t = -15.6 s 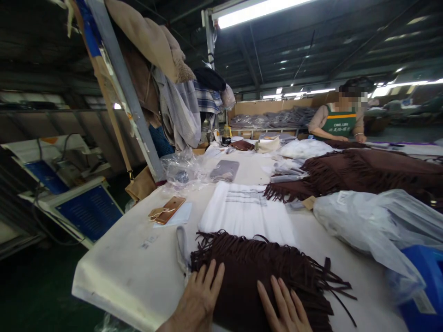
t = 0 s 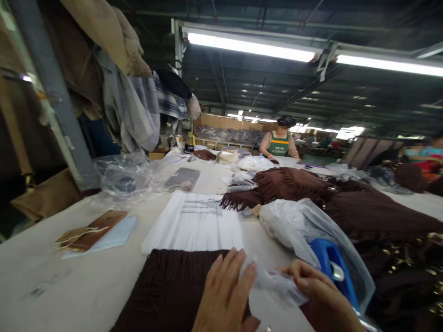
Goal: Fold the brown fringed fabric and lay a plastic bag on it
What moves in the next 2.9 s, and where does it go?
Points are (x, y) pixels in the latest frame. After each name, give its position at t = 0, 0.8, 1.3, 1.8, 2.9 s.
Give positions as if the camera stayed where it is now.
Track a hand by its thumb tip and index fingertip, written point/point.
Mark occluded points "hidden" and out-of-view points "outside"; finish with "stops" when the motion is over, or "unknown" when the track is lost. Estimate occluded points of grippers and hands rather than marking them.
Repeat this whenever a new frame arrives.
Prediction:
small clear plastic bag: (274, 285) (231, 311) (223, 322) (196, 313) (187, 276)
left hand: (246, 308)/(252, 277) (223, 303)/(222, 305) (202, 321)/(209, 318) (168, 295)/(177, 286) (195, 302)/(196, 264)
right hand: (299, 280)/(299, 286) (231, 301)/(232, 315) (238, 296)/(237, 303) unknown

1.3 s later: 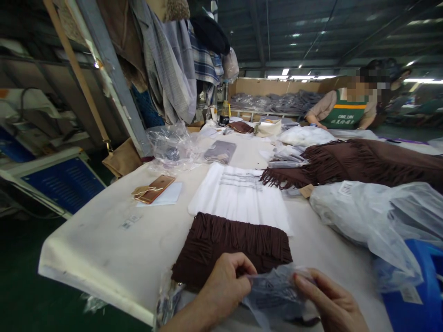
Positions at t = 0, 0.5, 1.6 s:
small clear plastic bag: (275, 295) (244, 275) (233, 241)
left hand: (252, 285)/(258, 285) (217, 253)/(224, 248) (242, 265)/(240, 232)

